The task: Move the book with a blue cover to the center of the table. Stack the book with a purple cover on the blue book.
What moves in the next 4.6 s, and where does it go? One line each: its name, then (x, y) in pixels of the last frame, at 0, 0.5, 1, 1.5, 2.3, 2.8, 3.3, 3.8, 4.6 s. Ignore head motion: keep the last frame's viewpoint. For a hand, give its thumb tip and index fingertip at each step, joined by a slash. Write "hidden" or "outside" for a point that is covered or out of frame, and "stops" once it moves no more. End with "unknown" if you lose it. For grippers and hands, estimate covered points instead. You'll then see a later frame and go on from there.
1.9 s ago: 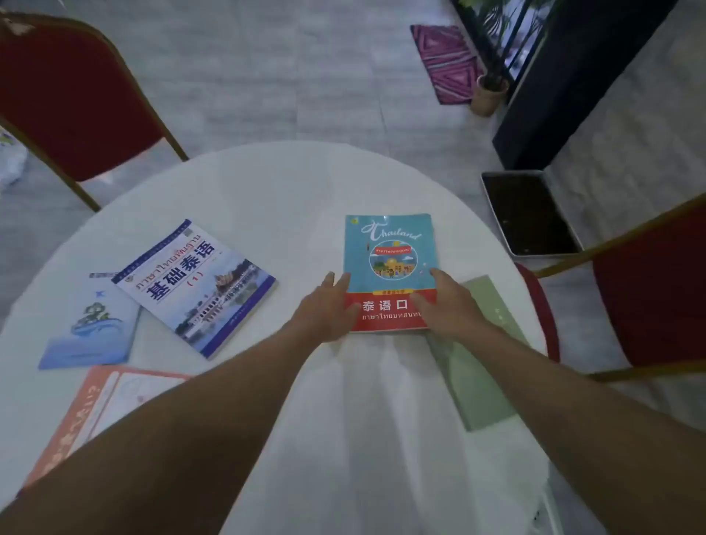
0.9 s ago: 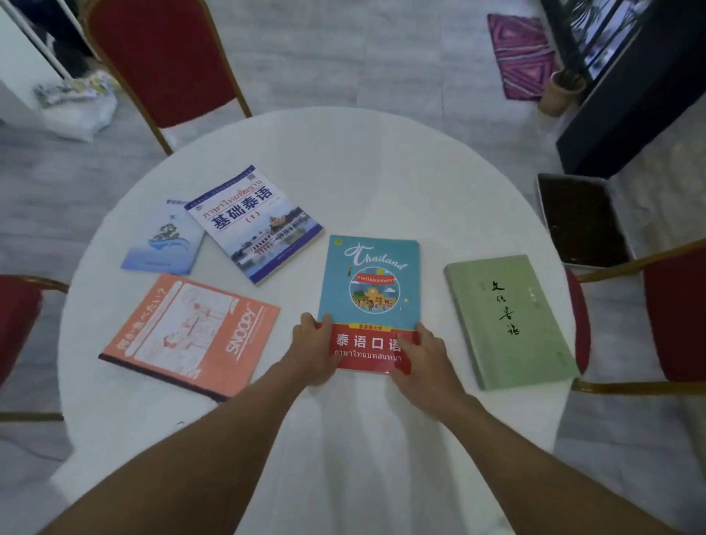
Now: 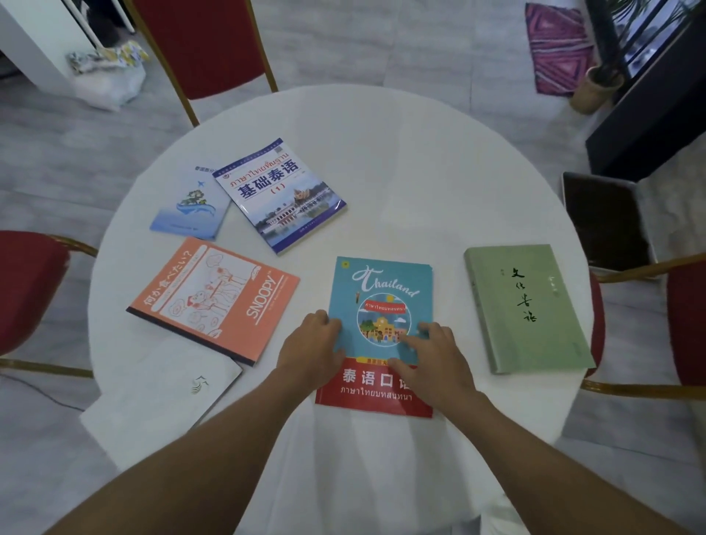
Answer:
teal and red Thailand book: (378, 334) (377, 352) (380, 365) (380, 365) (380, 365) (380, 365) (380, 365) (380, 365) hidden
purple and white Thai textbook: (279, 194) (279, 194) (279, 194) (279, 188) (284, 189) (347, 262) (385, 355) (376, 358) (376, 361)
left hand: (347, 344)/(338, 323) (347, 367)/(342, 322) (331, 311)/(323, 281) (288, 228)/(260, 225) (286, 210)/(262, 202) (323, 278)/(310, 255) (353, 361)/(343, 332) (343, 364)/(329, 346) (349, 370)/(330, 350)
right hand: (389, 356)/(401, 326) (389, 374)/(401, 332) (384, 325)/(396, 298) (332, 251)/(359, 224) (350, 236)/(358, 231) (373, 271)/(374, 267) (417, 365)/(424, 350) (404, 362)/(430, 338) (406, 364)/(434, 336)

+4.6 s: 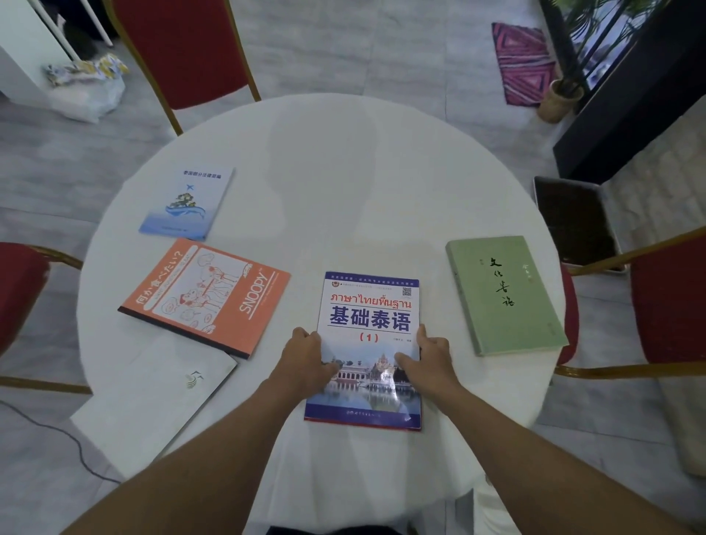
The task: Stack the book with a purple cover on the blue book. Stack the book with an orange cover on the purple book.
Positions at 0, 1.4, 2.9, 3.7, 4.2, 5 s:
purple and white Thai textbook: (367, 349) (325, 290) stops
orange Snoopy notebook: (207, 296) (215, 301) (360, 319) (370, 347) stops
left hand: (342, 358)/(322, 340) (205, 325)/(158, 324) (320, 294)/(316, 290) (336, 332)/(320, 313) (334, 332)/(322, 325) (330, 334)/(317, 324)
right hand: (395, 350)/(421, 324) (249, 296)/(261, 269) (384, 321)/(385, 303) (395, 355)/(417, 331) (394, 354)/(414, 330) (391, 352)/(410, 329)

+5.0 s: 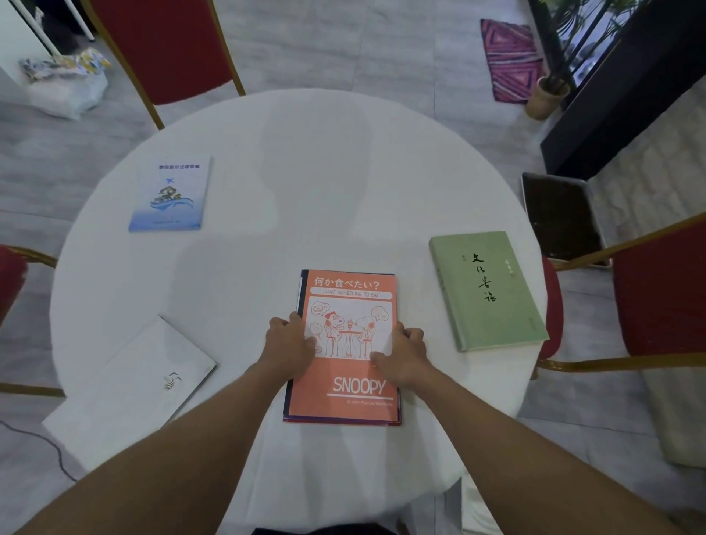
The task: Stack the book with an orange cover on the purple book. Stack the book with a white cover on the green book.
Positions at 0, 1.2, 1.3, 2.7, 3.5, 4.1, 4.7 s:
white book: (130, 390) (130, 390) (115, 400) (260, 328) (480, 300) (453, 309) (451, 313)
left hand: (311, 332)/(299, 322) (215, 330)/(201, 310) (186, 344)/(171, 326) (221, 303)/(234, 291) (453, 297)/(444, 288) (427, 300)/(419, 285) (431, 301)/(413, 273)
right hand: (373, 349)/(393, 326) (270, 320)/(287, 291) (236, 337)/(253, 306) (300, 315)/(310, 286) (512, 287)/(513, 274) (487, 300)/(497, 293) (488, 304)/(494, 296)

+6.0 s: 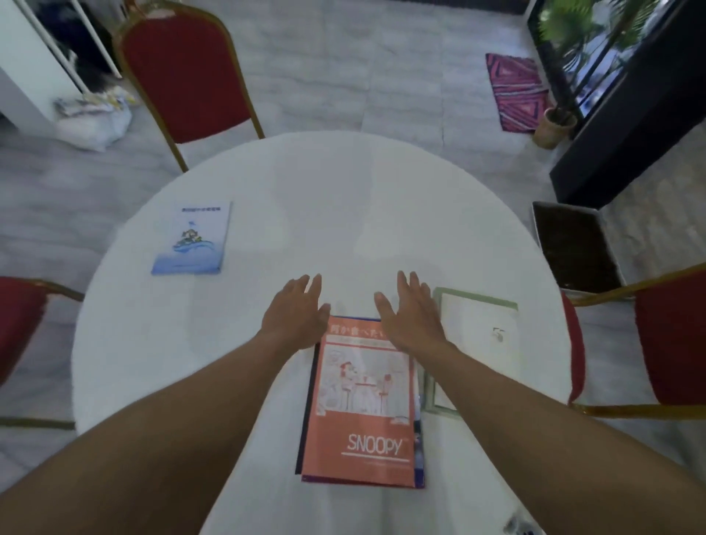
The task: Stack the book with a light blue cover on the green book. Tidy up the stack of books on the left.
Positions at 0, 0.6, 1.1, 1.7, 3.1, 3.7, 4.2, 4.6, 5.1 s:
light blue booklet: (193, 237) (193, 237) (199, 238) (205, 239) (437, 310) (477, 356) stops
left hand: (327, 299)/(315, 271) (220, 277)/(209, 258) (183, 261)/(168, 251) (184, 264)/(170, 254) (404, 314)/(395, 305) (451, 358)/(436, 332) (426, 349)/(417, 332) (350, 359)/(331, 335) (331, 369)/(321, 366)
right hand: (380, 292)/(402, 272) (259, 269)/(284, 251) (216, 266)/(237, 247) (224, 266)/(243, 254) (466, 322)/(467, 300) (507, 364)/(516, 350) (484, 356)/(501, 333) (400, 360)/(415, 355) (383, 375)/(410, 360)

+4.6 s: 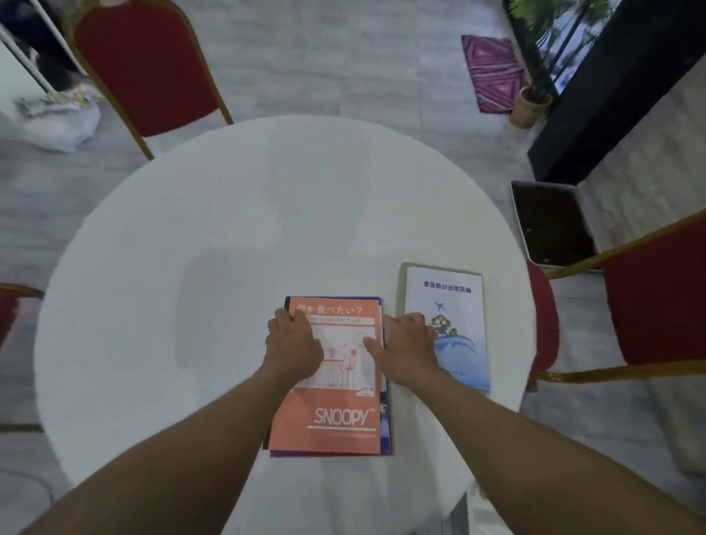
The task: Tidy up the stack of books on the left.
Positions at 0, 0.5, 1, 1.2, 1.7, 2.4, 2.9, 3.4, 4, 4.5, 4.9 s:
teal and red Thailand book: hidden hidden (319, 269) (311, 239) (299, 243) (303, 243) (302, 246) (305, 250) (296, 209) (290, 271) (287, 273)
purple and white Thai textbook: (385, 419) (386, 422) (375, 399) (356, 373) (293, 255) (298, 256) (298, 260) (302, 263) (291, 218) (285, 275) (287, 276)
orange Snoopy notebook: (333, 373) (331, 372) (321, 353) (307, 321) (302, 308) (306, 306) (306, 306) (309, 308) (302, 297) (289, 345) (289, 338)
left hand: (316, 337)/(297, 315) (298, 348)/(289, 346) (289, 317)/(274, 307) (270, 290)/(262, 274) (267, 309)/(255, 285) (268, 323)/(266, 285) (264, 318)/(266, 286) (257, 318)/(262, 289) (263, 306)/(255, 288) (244, 353)/(242, 341) (263, 347)/(243, 309)
right hand: (365, 335)/(382, 329) (351, 350)/(377, 335) (343, 315)/(365, 298) (342, 288)/(353, 273) (349, 309)/(350, 288) (346, 315)/(350, 291) (353, 314)/(351, 294) (356, 322)/(351, 303) (346, 310)/(344, 288) (330, 347)/(328, 341) (329, 340)/(341, 337)

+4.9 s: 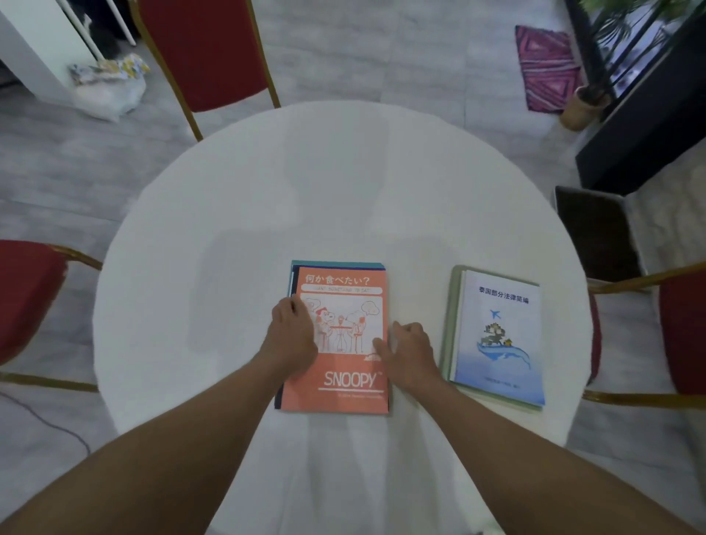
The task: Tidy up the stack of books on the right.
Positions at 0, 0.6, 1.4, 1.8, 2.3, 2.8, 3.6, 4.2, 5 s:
white book: hidden hidden (474, 289) (527, 269) (501, 302) (500, 297) (493, 296) (489, 299) hidden
light blue booklet: (500, 335) (500, 334) (513, 326) (513, 317) (497, 334) (494, 331) (486, 329) (482, 332) (466, 359)
thick green book: (452, 318) (495, 304) (531, 276) (604, 261) (579, 299) (573, 294) (557, 295) (551, 301) (512, 301)
left hand: (312, 337)/(294, 296) (462, 328)/(438, 319) (488, 315)/(460, 294) (476, 314)/(478, 275) (455, 335)/(461, 294) (455, 327)/(460, 285) (440, 324)/(446, 290) (438, 327)/(441, 292) (430, 343)/(416, 347)
right hand: (378, 337)/(389, 335) (512, 335)/(540, 334) (516, 333)/(530, 329) (519, 325)/(543, 306) (509, 351)/(537, 325) (507, 345)/(531, 314) (506, 346)/(523, 318) (504, 347)/(517, 320) (494, 353)/(505, 360)

